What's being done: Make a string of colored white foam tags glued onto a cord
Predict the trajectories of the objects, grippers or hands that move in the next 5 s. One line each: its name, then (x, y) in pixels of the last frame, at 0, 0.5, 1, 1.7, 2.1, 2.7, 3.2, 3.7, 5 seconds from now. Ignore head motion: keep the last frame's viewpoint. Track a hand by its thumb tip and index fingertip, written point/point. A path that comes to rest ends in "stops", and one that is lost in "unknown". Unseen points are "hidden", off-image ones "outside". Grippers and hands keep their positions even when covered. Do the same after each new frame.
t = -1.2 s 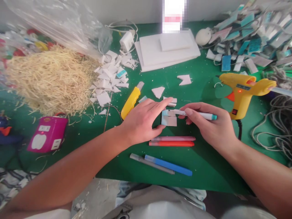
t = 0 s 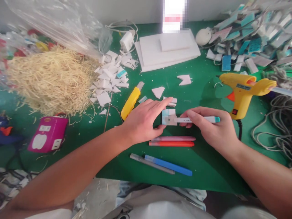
white marker with teal end: (196, 120) (195, 114) (194, 114) (196, 117) (198, 118) (197, 114) (197, 115) (197, 119) (197, 118)
right hand: (181, 112)/(182, 121) (183, 107)/(183, 114) (182, 106)/(183, 114) (183, 107)/(183, 115) (183, 108)/(184, 117) (184, 105)/(184, 114) (184, 105)/(184, 114) (183, 107)/(183, 118) (183, 108)/(184, 120)

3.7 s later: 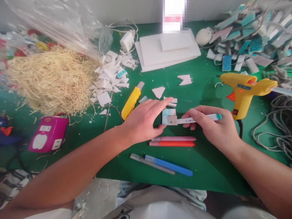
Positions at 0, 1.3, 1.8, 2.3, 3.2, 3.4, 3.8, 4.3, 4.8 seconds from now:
white marker with teal end: (198, 119) (197, 118) (198, 113) (198, 113) (199, 114) (201, 115) (199, 114) (200, 114) (201, 112)
right hand: (183, 108)/(183, 119) (183, 109)/(185, 120) (187, 102)/(186, 114) (188, 103)/(186, 113) (188, 101)/(187, 114) (188, 102)/(188, 115) (187, 102)/(188, 115) (188, 102)/(188, 115) (189, 101)/(189, 113)

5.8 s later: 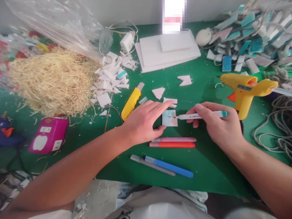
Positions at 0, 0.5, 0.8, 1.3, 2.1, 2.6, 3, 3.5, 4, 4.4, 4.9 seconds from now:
left hand: (162, 122)/(174, 103) (162, 121)/(174, 103) (162, 121)/(173, 103) (162, 121)/(174, 104) (162, 121)/(174, 103) (161, 120)/(173, 102) (160, 120)/(171, 101) (159, 118)/(168, 100) stops

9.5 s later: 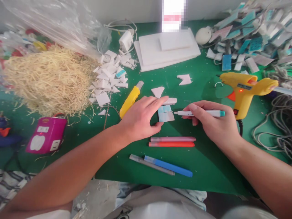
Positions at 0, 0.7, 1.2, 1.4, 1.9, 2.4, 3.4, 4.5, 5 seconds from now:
right hand: (185, 105)/(185, 115) (184, 106)/(186, 117) (182, 106)/(185, 118) (183, 106)/(185, 116) (184, 105)/(185, 116) (182, 106)/(184, 118) (180, 108)/(182, 119) (179, 107)/(182, 119) (181, 104)/(184, 112)

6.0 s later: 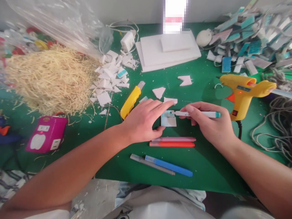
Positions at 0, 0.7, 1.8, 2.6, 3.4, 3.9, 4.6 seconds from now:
white marker with teal end: (196, 114) (198, 114) (203, 114) (196, 122) (201, 133) (180, 134) (179, 133)
translucent teal marker cap: (144, 99) (144, 99) (152, 105) (162, 116) (164, 129) (163, 131) (162, 133)
left hand: (161, 122)/(175, 103) (160, 122)/(174, 102) (146, 106)/(153, 106) (165, 118)/(166, 116) (172, 133)/(173, 130) (166, 133)/(166, 134) (162, 123)/(156, 125)
right hand: (183, 107)/(184, 115) (181, 105)/(184, 116) (195, 109)/(187, 112) (189, 126)/(182, 120) (209, 141)/(188, 136) (193, 110)/(185, 114) (191, 109)/(186, 110)

